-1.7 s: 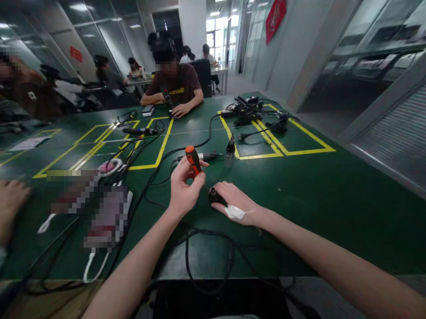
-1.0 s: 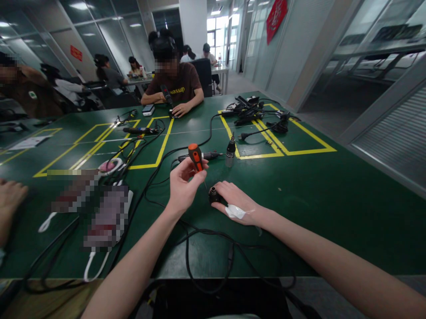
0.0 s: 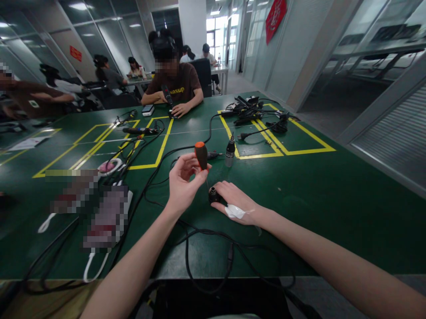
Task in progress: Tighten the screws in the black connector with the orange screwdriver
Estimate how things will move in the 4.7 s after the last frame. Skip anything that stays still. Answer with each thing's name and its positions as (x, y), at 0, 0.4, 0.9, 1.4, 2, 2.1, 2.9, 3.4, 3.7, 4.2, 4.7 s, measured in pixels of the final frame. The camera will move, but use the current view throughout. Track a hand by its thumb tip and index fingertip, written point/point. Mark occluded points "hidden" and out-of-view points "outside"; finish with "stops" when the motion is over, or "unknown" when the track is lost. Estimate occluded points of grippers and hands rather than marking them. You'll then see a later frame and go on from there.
left hand: (209, 171)/(201, 159) (209, 171)/(202, 163) (209, 173)/(201, 167) (208, 174)/(204, 168) (209, 173)/(205, 160) (209, 173)/(201, 164) (208, 171)/(207, 159) (209, 172)/(205, 164) (209, 171)/(204, 160) (208, 170)/(197, 163) (207, 171)/(205, 162)

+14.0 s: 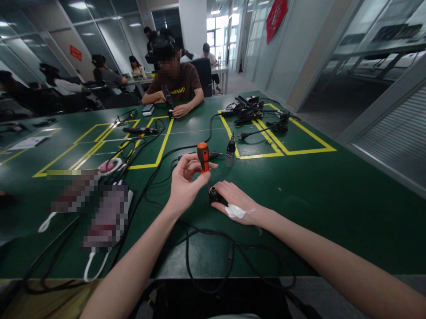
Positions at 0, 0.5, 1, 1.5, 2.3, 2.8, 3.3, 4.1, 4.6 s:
left hand: (211, 173)/(202, 163) (210, 174)/(201, 165) (211, 172)/(204, 161) (210, 173)/(205, 163) (211, 173)/(202, 163) (211, 174)/(205, 165) (211, 171)/(204, 163) (211, 171)/(209, 161) (211, 170)/(210, 159)

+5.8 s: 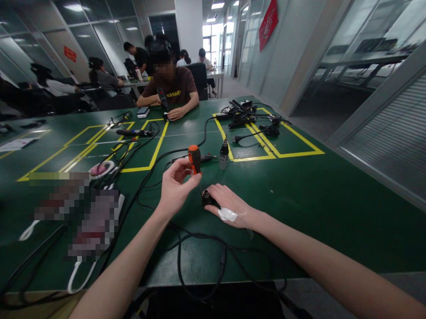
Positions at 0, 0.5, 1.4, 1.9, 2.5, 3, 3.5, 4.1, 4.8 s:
orange and black screwdriver: (196, 165) (195, 163) (195, 162) (197, 162) (191, 164) (189, 164) (188, 164) (182, 167) (194, 166)
left hand: (203, 175)/(196, 167) (202, 173)/(196, 165) (199, 172)/(198, 162) (203, 173)/(199, 164) (201, 175)/(200, 166) (199, 174)/(202, 166) (201, 169)/(202, 166) (197, 168)/(194, 169) (205, 173)/(201, 174)

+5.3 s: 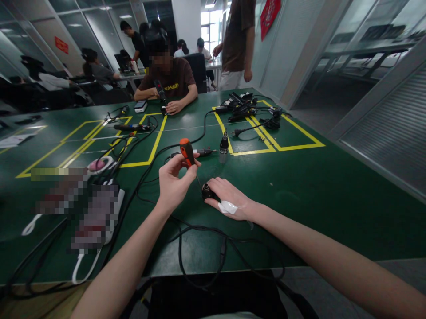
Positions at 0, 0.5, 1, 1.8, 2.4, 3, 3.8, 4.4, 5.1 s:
left hand: (198, 166)/(198, 159) (202, 165)/(193, 154) (201, 162)/(197, 159) (195, 163)/(178, 132) (197, 161)/(194, 147) (196, 163)/(164, 130) (197, 166)/(178, 135) (194, 162)/(174, 132) (196, 162)/(178, 134)

